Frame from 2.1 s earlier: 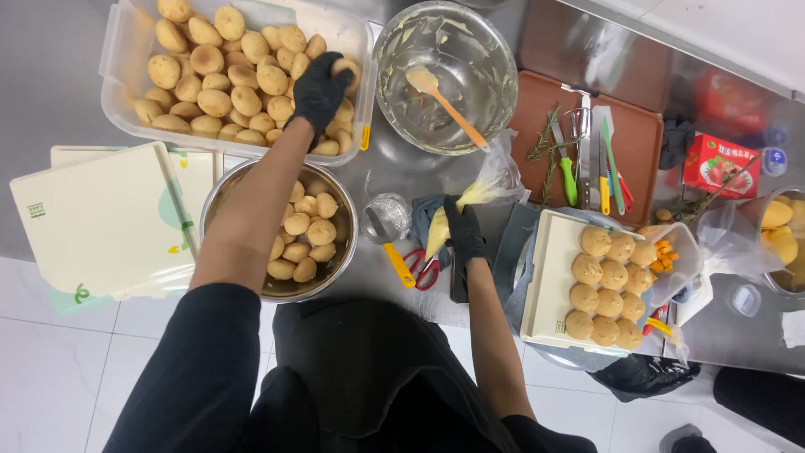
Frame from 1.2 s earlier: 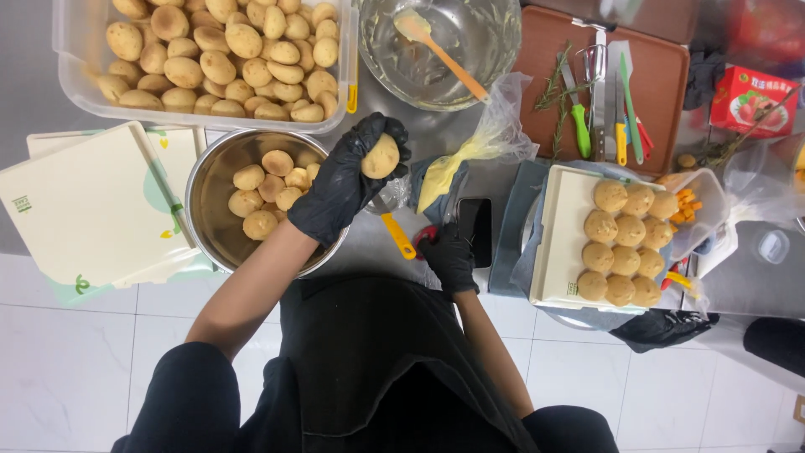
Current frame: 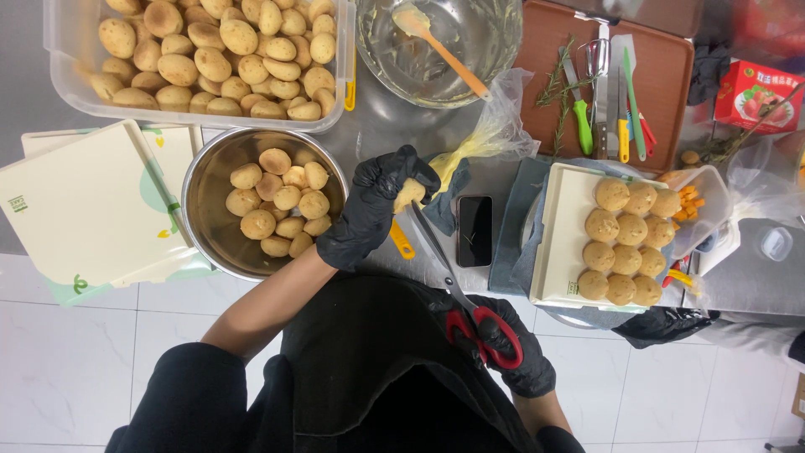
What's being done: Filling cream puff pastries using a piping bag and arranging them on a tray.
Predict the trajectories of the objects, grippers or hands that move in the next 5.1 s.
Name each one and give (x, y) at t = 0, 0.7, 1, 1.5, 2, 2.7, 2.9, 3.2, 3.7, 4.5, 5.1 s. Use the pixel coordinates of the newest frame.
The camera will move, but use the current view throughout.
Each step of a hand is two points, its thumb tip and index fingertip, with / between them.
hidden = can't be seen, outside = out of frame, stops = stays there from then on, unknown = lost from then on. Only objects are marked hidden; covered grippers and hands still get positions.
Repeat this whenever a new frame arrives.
round golden cream puff: (407, 194) (380, 188) (378, 187) (384, 198) (406, 226) (431, 254) (432, 250) (429, 249) (425, 251) (421, 248) (332, 219)
red-handled scissors: (458, 297) (486, 304) (433, 270) (406, 258) stops
piping bag of yellow cream: (463, 152) (463, 152) (463, 152) (457, 156) (582, 195) (619, 244) (606, 256) (582, 266) (564, 272) (564, 246) (502, 158)
left hand: (405, 162)/(426, 178) (371, 138)/(388, 165) (359, 138)/(390, 156) (374, 221)/(389, 176) (406, 252)/(419, 200) (432, 278)/(445, 223) (434, 282)/(439, 218) (436, 279)/(437, 223) (434, 281)/(436, 223) (425, 255)/(433, 213) (359, 236)/(346, 193)
right hand: (480, 323)/(469, 304) (477, 318)/(476, 294) (441, 275)/(432, 251) (445, 156)/(450, 162) (603, 194)/(576, 184) (682, 278)/(597, 265) (631, 268)/(544, 272) (589, 265)/(517, 272) (585, 261)/(515, 275) (600, 247)/(534, 261) (541, 132)/(518, 141)

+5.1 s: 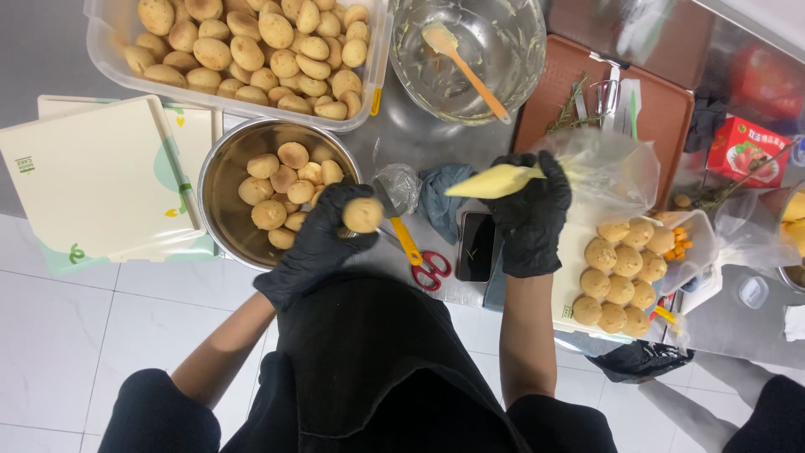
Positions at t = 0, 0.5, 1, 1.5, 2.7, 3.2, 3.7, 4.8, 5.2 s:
round golden cream puff: (362, 215) (318, 197) (276, 181) stops
round golden cream puff: hidden hidden hidden hidden (419, 172) (434, 199) (385, 180) (420, 223) (429, 250)
red-handled scissors: (416, 262) (416, 262) (416, 262) (426, 249) (473, 284) (480, 288) (448, 276) (440, 275) (440, 275)
piping bag of yellow cream: (547, 174) (484, 165) (487, 159) (487, 159) (487, 159) (487, 159) (487, 159) (586, 178) (618, 225)
left hand: (375, 236)/(368, 193) (308, 206)/(308, 170) (318, 42)/(308, 0) (342, 56)/(342, 36) (416, 150)/(422, 167) (436, 185)/(445, 197) (370, 128)/(385, 152) (423, 248)/(438, 203) (432, 269)/(457, 221)
right hand: (563, 158)/(540, 163) (468, 163)/(468, 169) (456, 226)/(460, 226) (422, 276)/(428, 243) (479, 326)/(480, 305) (505, 315)/(489, 294) (448, 289)/(449, 265) (592, 173)/(562, 193) (630, 228)/(560, 248)

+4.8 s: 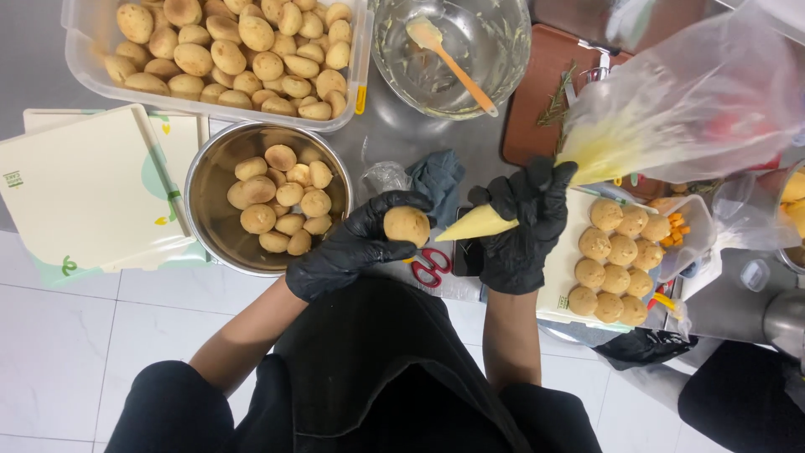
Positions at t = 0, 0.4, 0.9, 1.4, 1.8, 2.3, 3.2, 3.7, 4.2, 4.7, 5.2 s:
round golden cream puff: (406, 225) (415, 251) (418, 261) (416, 255) (416, 242) (415, 242) (415, 237) (415, 234) (414, 235) (293, 186) (262, 168)
piping bag of yellow cream: (566, 176) (594, 223) (547, 240) (540, 227) (521, 204) (505, 212) (498, 210) (501, 209) (503, 165) (564, 83) (520, 97)
left hand: (410, 250)/(423, 204) (418, 271)/(442, 222) (431, 295)/(452, 231) (431, 292)/(446, 221) (438, 274)/(434, 198) (439, 273)/(435, 198) (433, 258)/(418, 191) (429, 253)/(418, 194) (428, 267)/(416, 187) (314, 209)/(289, 166) (281, 185)/(254, 152)
right hand: (573, 170)/(544, 191) (608, 224)/(542, 246) (540, 249)/(488, 276) (549, 225)/(493, 248) (514, 187)/(479, 224) (502, 200)/(473, 216) (479, 199)/(457, 220) (496, 194)/(462, 225) (530, 133)/(498, 148) (534, 92)/(543, 96) (491, 120)/(499, 113)

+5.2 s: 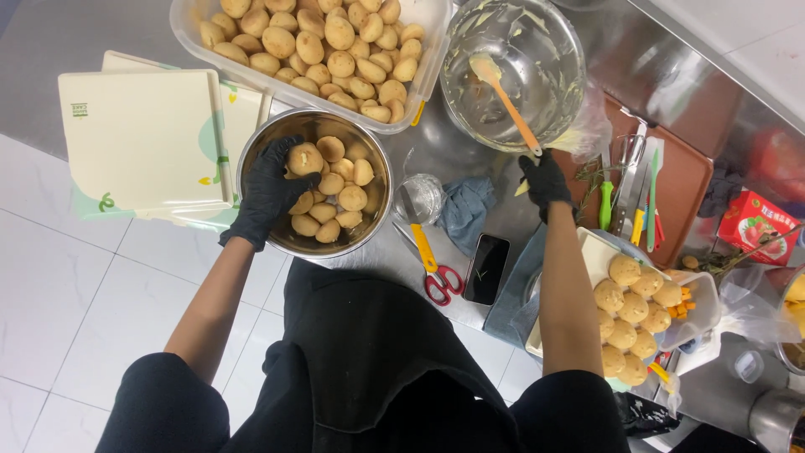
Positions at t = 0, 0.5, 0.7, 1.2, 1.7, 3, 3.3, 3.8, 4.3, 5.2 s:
round golden cream puff: (304, 160) (318, 167) (349, 170) (284, 186) (284, 186) hidden hidden hidden hidden hidden
piping bag of yellow cream: (560, 145) (529, 156) (540, 154) stops
stack of cream and green trays: (151, 142) (151, 142) (151, 142) (151, 142) (151, 142) hidden (232, 185) (309, 219) (345, 218) (348, 213)
yellow-handled palette knife: (418, 230) (418, 230) (418, 230) (418, 230) (418, 230) (418, 230) (418, 230) (418, 230) (418, 230) (461, 226)
left hand: (318, 179)/(299, 143) (328, 187)/(317, 149) (332, 181)/(323, 144) (293, 178)/(264, 144) (145, 202)/(155, 203) unknown
right hand: (520, 159)/(527, 154) (483, 182)/(506, 167) (424, 244)/(436, 226) (423, 258)/(430, 242) (385, 259)/(373, 250) (298, 185)/(312, 167) (399, 208)/(395, 198) (421, 230)/(416, 213) (388, 264)/(411, 236) (479, 242)/(484, 223)

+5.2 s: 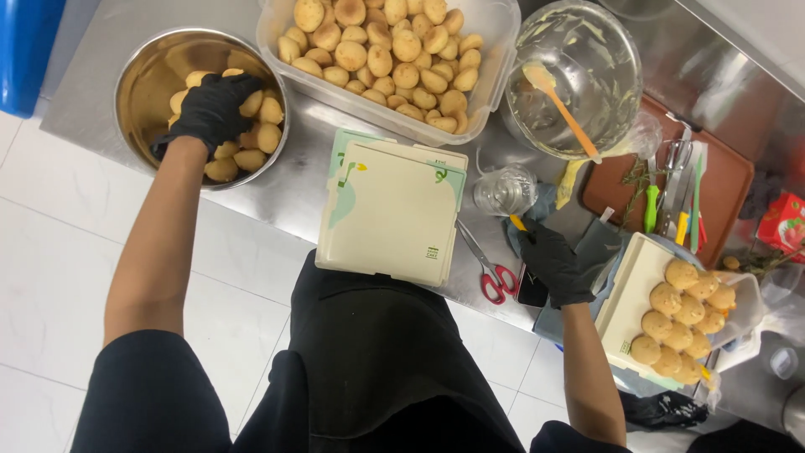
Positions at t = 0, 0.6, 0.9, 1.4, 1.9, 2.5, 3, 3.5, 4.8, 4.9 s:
yellow-handled palette knife: (516, 220) (545, 250) (537, 258) (535, 256) (536, 259) (548, 270) (533, 258) (526, 259) (547, 268) (548, 266)
golden cream puff with a cream dab: (249, 101) (358, 125) (494, 193) (518, 195) (537, 193) (451, 195) (372, 170) (380, 164) stops
left hand: (246, 122)/(254, 82) (367, 154)/(358, 94) (497, 203)/(495, 187) (513, 193)/(519, 186) (532, 202)/(537, 182) (448, 217)/(454, 182) (365, 185)/(375, 151) (350, 176)/(350, 130) (515, 198)/(518, 197) (515, 197)/(521, 195)
right hand: (521, 237)/(525, 219) (554, 268)/(546, 259) (524, 282)/(531, 266) (503, 281)/(523, 261) (510, 281)/(524, 264) (545, 289)/(537, 274) (536, 278)/(529, 270) (534, 281)/(530, 274) (521, 295)/(540, 276) (518, 292)/(537, 272)

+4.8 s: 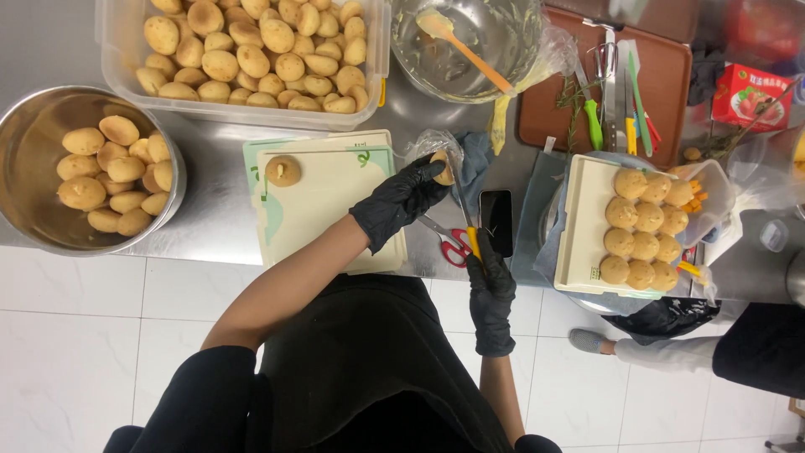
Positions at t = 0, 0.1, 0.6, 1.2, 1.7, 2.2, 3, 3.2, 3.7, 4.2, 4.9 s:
yellow-handled palette knife: (470, 230) (468, 228) (467, 218) (473, 226) (472, 225) (478, 226) (482, 226) (484, 223) (493, 229) (486, 232) (487, 219)
round golden cream puff: (443, 167) (444, 165) (443, 159) (327, 168) (326, 171) stops
round golden cream puff: hidden hidden hidden hidden hidden hidden (162, 144) (133, 143) (424, 158) (450, 157) (441, 203)
left hand: (437, 164)/(443, 162) (436, 163)/(444, 159) (435, 163)/(442, 147) (329, 185)/(328, 146) (324, 191)/(332, 147) (273, 168)/(258, 131) (174, 155)/(162, 123) (133, 147)/(141, 133) (408, 158)/(419, 153) (438, 163)/(451, 151) (439, 221)/(440, 183)
right hand: (470, 260)/(482, 237) (466, 259)/(478, 234) (467, 250)/(477, 227) (485, 249)/(478, 241) (485, 250)/(476, 244) (493, 249)/(487, 237) (494, 252)/(488, 240) (498, 249)/(492, 238) (512, 256)/(497, 242) (502, 259)/(487, 253) (502, 248)/(495, 239)

